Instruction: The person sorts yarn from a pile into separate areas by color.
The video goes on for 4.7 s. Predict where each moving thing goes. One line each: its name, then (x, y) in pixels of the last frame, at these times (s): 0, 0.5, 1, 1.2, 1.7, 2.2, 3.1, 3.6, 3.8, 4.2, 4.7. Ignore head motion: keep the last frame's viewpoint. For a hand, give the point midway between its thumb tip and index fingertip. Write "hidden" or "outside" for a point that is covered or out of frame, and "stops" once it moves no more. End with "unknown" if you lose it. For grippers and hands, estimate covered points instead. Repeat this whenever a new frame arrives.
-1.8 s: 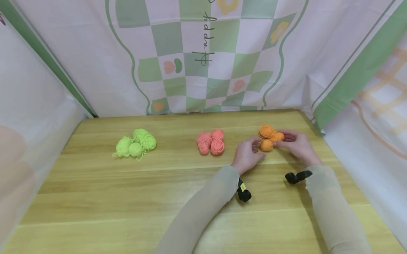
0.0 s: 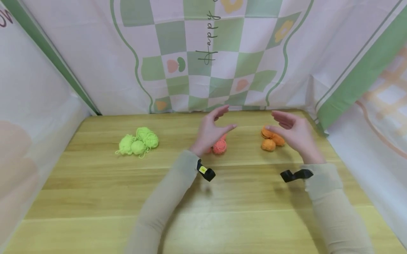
small coral pink yarn bundle: (206, 142) (206, 142) (206, 142) (206, 142) (206, 142) (207, 141) (202, 134) (191, 121) (191, 119) (196, 120) (199, 124)
left hand: (241, 115) (221, 119) (209, 127) (209, 132) (214, 140) (216, 140) (209, 133) (199, 120) (199, 118) (204, 120) (205, 124)
right hand: (278, 119) (260, 124) (245, 132) (240, 136) (230, 142) stops

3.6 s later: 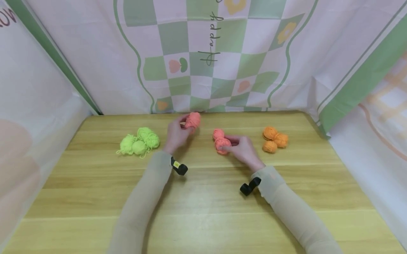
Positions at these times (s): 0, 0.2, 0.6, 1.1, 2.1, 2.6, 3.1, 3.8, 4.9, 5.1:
small coral pink yarn bundle: (193, 121) (192, 120) (197, 121) (201, 125) (202, 125) (202, 125) (202, 125) hidden (202, 126) (203, 126)
large coral pink yarn bundle: (221, 142) (221, 142) (221, 142) (220, 142) (221, 141) (224, 130) (225, 120) (222, 112) (219, 125) (218, 125)
left hand: (200, 121) (201, 119) (205, 121) (207, 125) stops
right hand: (230, 142) (230, 142) (230, 142) (230, 143) (232, 141) (235, 131) (235, 122) (233, 113) (230, 126) (229, 126)

